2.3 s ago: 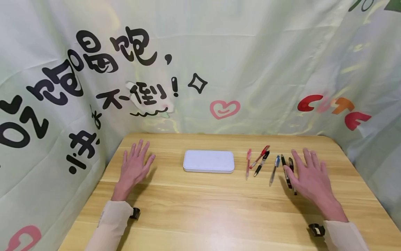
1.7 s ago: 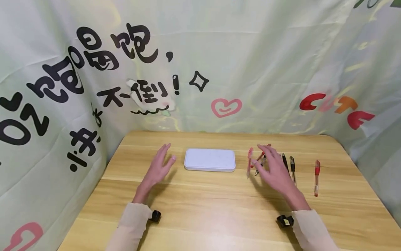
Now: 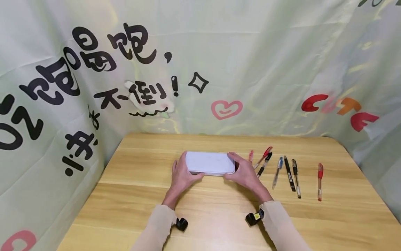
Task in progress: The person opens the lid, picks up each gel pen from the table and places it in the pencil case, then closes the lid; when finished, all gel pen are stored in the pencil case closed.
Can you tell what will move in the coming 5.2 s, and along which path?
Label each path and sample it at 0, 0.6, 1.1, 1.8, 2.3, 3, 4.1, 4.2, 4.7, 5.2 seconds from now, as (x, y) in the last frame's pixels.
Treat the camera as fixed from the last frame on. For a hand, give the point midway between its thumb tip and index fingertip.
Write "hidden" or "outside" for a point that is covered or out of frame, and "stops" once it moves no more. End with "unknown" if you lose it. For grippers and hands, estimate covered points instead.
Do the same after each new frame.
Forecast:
right hand: (230, 165) (230, 165) (229, 164) (233, 159) (238, 149) (236, 152) (238, 153) (240, 152) (264, 153) (304, 155)

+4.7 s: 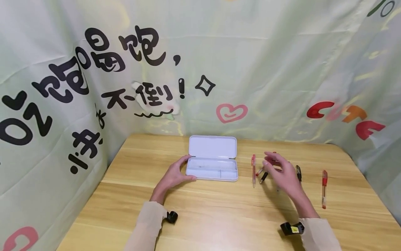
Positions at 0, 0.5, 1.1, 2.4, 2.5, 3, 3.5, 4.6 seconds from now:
red-capped clear gel pen: (325, 189) (325, 189) (325, 189) (289, 171) (284, 169) (255, 169) (231, 162) (209, 167)
right hand: (269, 157) (309, 161) (330, 177) (290, 169) (284, 169) (254, 168) (231, 162) (210, 166)

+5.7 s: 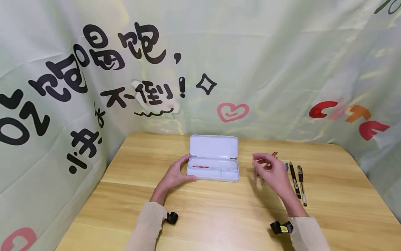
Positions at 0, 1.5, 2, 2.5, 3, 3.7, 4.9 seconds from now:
black-capped clear gel pen: (303, 185) (304, 185) (306, 182) (292, 171) (264, 171) (235, 162) (211, 165)
right hand: (257, 160) (306, 177) (306, 174) (290, 166) (262, 167) (233, 162) (213, 166)

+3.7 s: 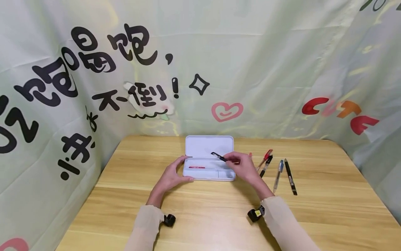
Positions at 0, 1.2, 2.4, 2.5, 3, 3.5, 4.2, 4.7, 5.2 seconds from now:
black-capped clear gel pen: (230, 162) (207, 165) stops
solid black gel pen: (291, 177) (291, 177) (291, 177) (291, 177) (292, 178) (292, 172) (278, 162) (251, 163) (226, 157)
right hand: (229, 161) (209, 166) (254, 159) (260, 159) (289, 164) (295, 173) (281, 159) (254, 163) (231, 158)

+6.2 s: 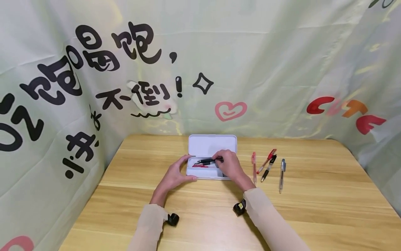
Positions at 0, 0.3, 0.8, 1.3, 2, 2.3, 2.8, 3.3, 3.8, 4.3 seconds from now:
blue-capped clear gel pen: (282, 176) (282, 176) (282, 176) (282, 176) (285, 175) (289, 171) (287, 166) (274, 163) (256, 163) (241, 161)
right hand: (218, 160) (221, 160) (230, 160) (258, 160) (286, 169) (289, 172) (288, 166) (278, 162) (260, 165) (247, 163)

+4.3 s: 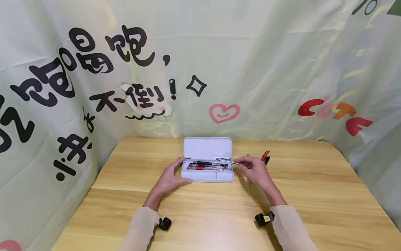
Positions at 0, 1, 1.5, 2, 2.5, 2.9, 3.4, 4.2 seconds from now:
blue-capped clear gel pen: (233, 162) (207, 167) stops
clear gel pen with black ends: (266, 161) (266, 161) (266, 161) (266, 161) (266, 161) (266, 161) (257, 165) (262, 161)
red-capped clear gel pen: (264, 156) (264, 156) (264, 156) (264, 156) (264, 156) (264, 156) (258, 161) (252, 161)
right hand: (240, 164) (214, 168) (213, 168) (229, 159) (258, 158) (272, 160) (266, 166) (272, 169)

